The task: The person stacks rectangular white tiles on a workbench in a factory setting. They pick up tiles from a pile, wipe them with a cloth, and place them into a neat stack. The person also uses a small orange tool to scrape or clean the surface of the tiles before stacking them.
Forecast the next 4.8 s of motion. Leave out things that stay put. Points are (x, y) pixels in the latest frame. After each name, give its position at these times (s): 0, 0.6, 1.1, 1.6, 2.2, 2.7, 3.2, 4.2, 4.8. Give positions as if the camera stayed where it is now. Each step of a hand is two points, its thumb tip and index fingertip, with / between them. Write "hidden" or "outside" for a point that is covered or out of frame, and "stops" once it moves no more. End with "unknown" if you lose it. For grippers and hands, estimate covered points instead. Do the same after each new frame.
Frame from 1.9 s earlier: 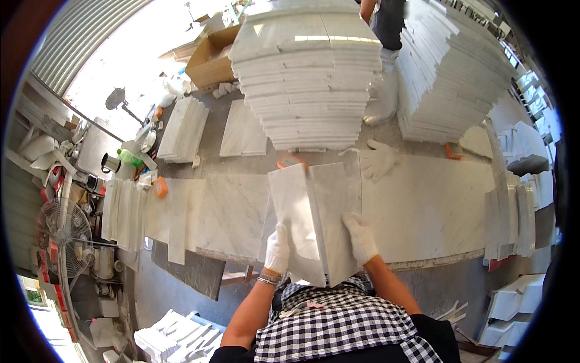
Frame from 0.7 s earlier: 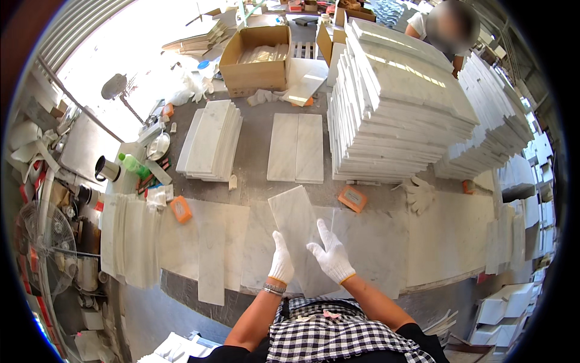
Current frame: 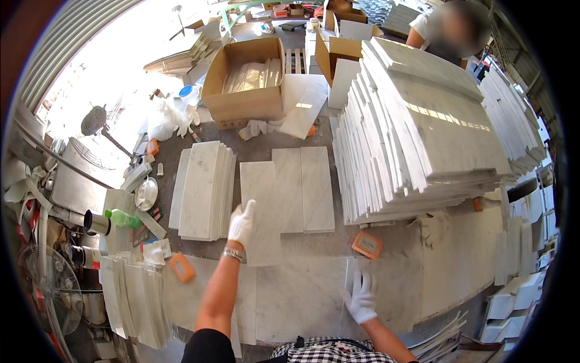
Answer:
small bunch of white marble tiles: (260, 213) (257, 189) (259, 190) (258, 197) stops
small bunch of white marble tiles: (386, 292) (386, 292) (386, 292) (386, 292) (386, 301) (385, 303) (368, 314) (313, 298) (292, 228)
left hand: (261, 189)/(254, 201) (263, 157)/(253, 165) (261, 165)/(243, 166) (315, 250)/(302, 228) (359, 313)/(345, 297) (358, 292)/(352, 294) (371, 303)/(377, 300) (307, 287)/(296, 278) (256, 267)/(246, 257)
right hand: (338, 291)/(356, 268) (337, 295)/(355, 270) (337, 294)/(355, 269) (339, 291)/(353, 268) (411, 301)/(420, 290) (416, 295)/(412, 293) (377, 311)/(371, 301) (302, 306)/(314, 303) (297, 222)/(298, 219)

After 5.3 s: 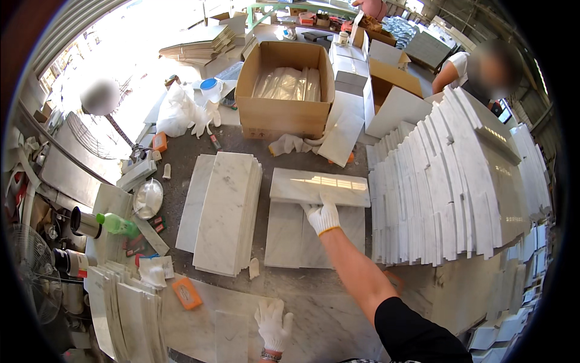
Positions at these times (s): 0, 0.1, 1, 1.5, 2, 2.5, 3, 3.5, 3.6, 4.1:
left hand: (295, 311)/(283, 297) (295, 311)/(283, 298) (293, 312)/(283, 301) (291, 309)/(283, 298) (302, 311)/(292, 298) (375, 347)/(372, 333) (427, 359)/(432, 347) (497, 323)/(500, 310) (513, 307)/(515, 295) (532, 273)/(528, 264)
right hand: (323, 185)/(321, 184) (323, 180)/(320, 179) (304, 201)/(292, 166) (299, 232)/(296, 200) (388, 353)/(412, 335) (382, 360)/(398, 337) outside (462, 358)/(459, 354) (471, 352)/(465, 350) (504, 321)/(499, 322)

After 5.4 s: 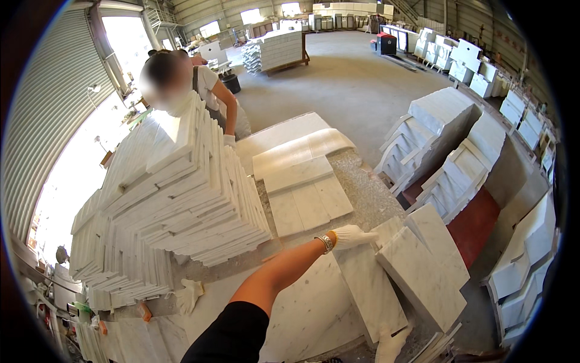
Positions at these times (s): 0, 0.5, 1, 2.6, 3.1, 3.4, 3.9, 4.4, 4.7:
stack of white marble tiles: (372, 290) (367, 292) (358, 294) (239, 359) (245, 357) stops
left hand: (395, 235)/(368, 243) (389, 236)/(366, 245) (368, 240)/(355, 246) (183, 344)/(191, 332) (185, 345)/(195, 334) (189, 344)/(201, 335) (188, 346)/(198, 337) (193, 345)/(201, 336) (189, 342)/(204, 336)
right hand: (383, 319)/(411, 314) (380, 320)/(413, 310) (379, 323)/(405, 312) outside/(289, 340) outside/(296, 351) outside/(300, 341) outside/(293, 338) outside/(293, 341) outside/(295, 346)

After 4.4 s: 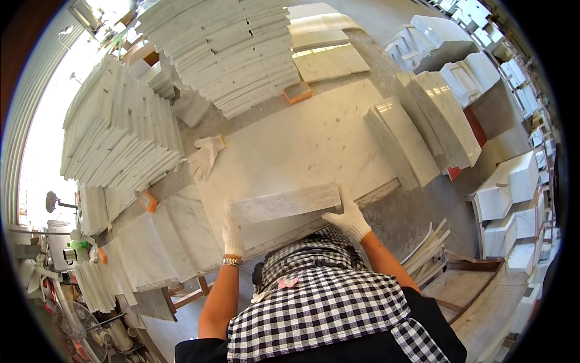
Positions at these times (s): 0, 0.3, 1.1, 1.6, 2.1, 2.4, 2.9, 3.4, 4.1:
stack of white marble tiles: (285, 203) (284, 203) (279, 206) (283, 208) (321, 205) (321, 192) (313, 192) (302, 191) (312, 194)
left hand: (225, 199)/(229, 193) (219, 198)/(233, 191) (253, 218)/(224, 183) (261, 218)/(249, 194) (295, 181)/(291, 167) (299, 141)/(298, 134) (180, 273)/(180, 269) (199, 291)/(200, 288) (203, 314)/(203, 311)
right hand: (321, 215)/(337, 177) (322, 216)/(337, 188) (319, 208)/(325, 175) (322, 222)/(327, 192) (343, 225)/(339, 213) (337, 230)/(338, 225) (320, 202)/(345, 181) (304, 193)/(327, 173) (304, 211)/(325, 173)

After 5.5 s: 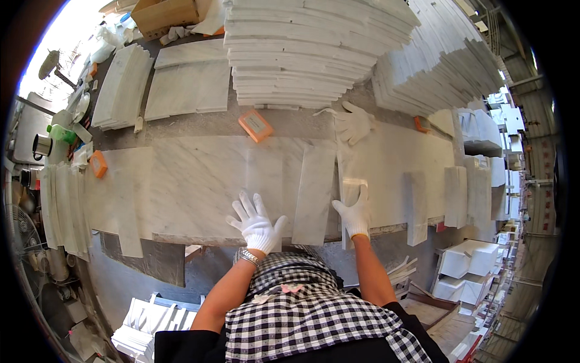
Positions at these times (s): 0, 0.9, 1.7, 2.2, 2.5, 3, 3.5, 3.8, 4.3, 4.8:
stack of white marble tiles: (417, 207) (417, 207) (417, 207) (417, 201) (418, 206) (416, 208) (416, 208) (416, 208) (417, 204) (405, 204)
bunch of white marble tiles: (353, 204) (348, 196) (295, 199) stops
left hand: (289, 214)/(252, 185) (290, 210)/(255, 186) (243, 219)/(201, 192) unknown
right hand: (332, 201)/(364, 182) (356, 196)/(371, 184) (345, 214)/(361, 191) (406, 214)/(429, 195) (411, 213)/(431, 193) (352, 208)/(377, 186) (369, 198)/(393, 184) (360, 200)/(372, 190) (401, 209)/(421, 194) (399, 208)/(415, 192)

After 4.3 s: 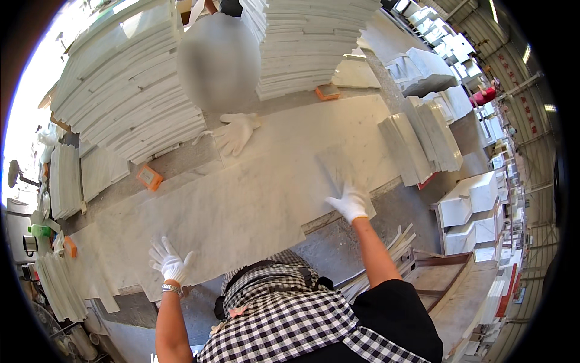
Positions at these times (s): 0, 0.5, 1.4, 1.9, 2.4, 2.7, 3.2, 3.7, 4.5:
stack of white marble tiles: (344, 181) (332, 187) (320, 189) (324, 184) (333, 182) stops
loose white work glove: (236, 132) (236, 132) (236, 132) (236, 132) (234, 135) (297, 153) (236, 182) (347, 211) (310, 162)
left hand: (200, 251)/(160, 229) (199, 248)/(159, 227) (199, 248)/(159, 226) (199, 247)/(159, 224) (198, 249)/(159, 229) (197, 248)/(157, 228) (189, 240)/(160, 227) (193, 247)/(163, 229) (169, 260)/(136, 250)
right hand: (324, 196)/(345, 169) (319, 195)/(338, 170) (314, 184)/(328, 163) (302, 197)/(321, 170) (232, 131)/(227, 124) (290, 165)/(288, 140) (225, 190)/(233, 180) (330, 205)/(343, 193) (289, 149)/(310, 139)

